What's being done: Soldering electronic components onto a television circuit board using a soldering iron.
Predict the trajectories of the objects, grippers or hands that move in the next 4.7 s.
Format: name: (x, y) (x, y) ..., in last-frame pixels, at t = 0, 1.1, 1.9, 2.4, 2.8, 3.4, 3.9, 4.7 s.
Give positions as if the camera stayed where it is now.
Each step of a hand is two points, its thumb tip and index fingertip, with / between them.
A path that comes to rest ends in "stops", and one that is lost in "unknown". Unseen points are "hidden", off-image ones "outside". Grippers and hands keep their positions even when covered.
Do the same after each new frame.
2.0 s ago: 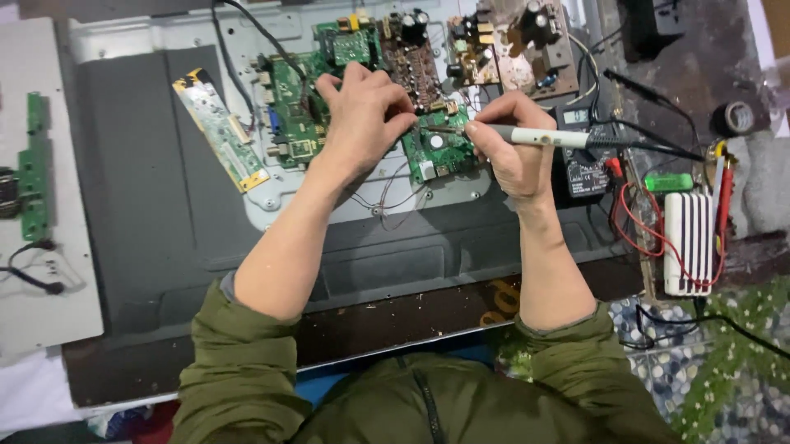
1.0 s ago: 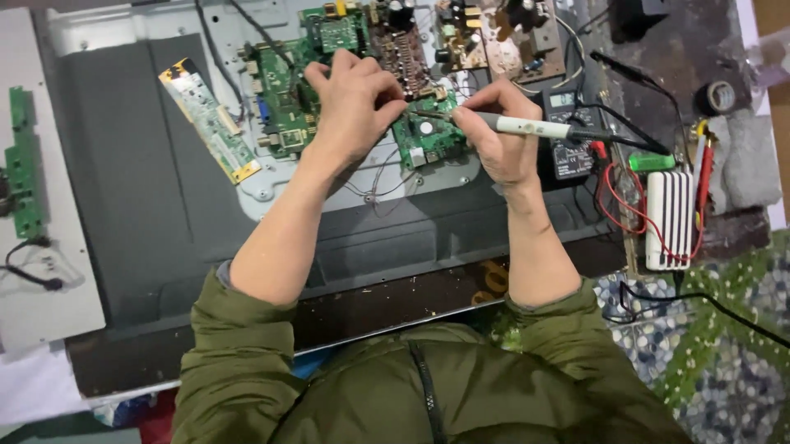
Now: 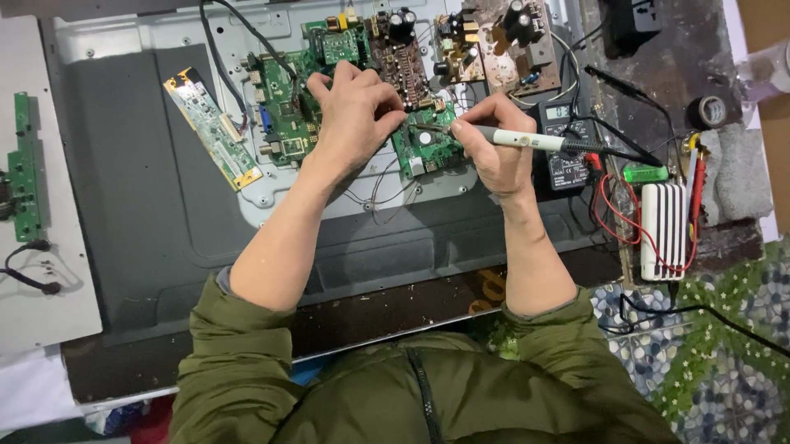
left hand: (410, 117)/(397, 112) (408, 115)/(395, 111) (363, 74)/(358, 79) (341, 61)/(341, 64) (349, 72)/(349, 74) (405, 172)/(383, 155) (399, 108)/(390, 105) (408, 109)/(394, 111)

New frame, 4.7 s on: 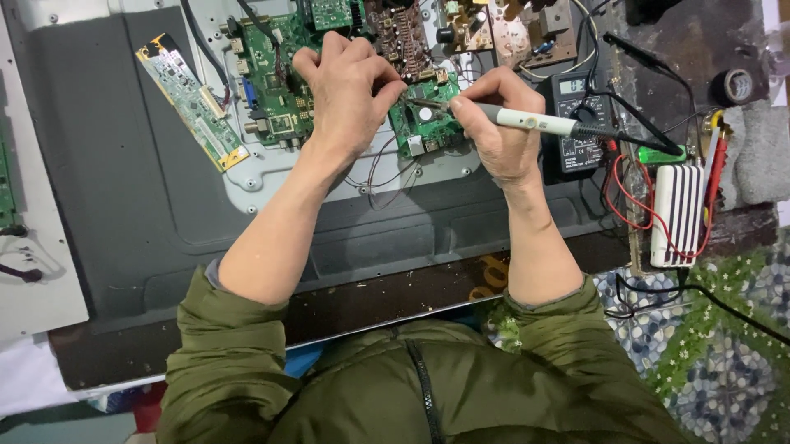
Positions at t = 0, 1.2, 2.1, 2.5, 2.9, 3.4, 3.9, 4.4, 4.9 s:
left hand: (407, 82)/(392, 84) (406, 17)/outside (399, 38)/outside (391, 20)/outside (408, 4)/outside (417, 22)/(408, 30) (394, 55)/(400, 71) (389, 79)/(393, 88) (386, 85)/(391, 95)

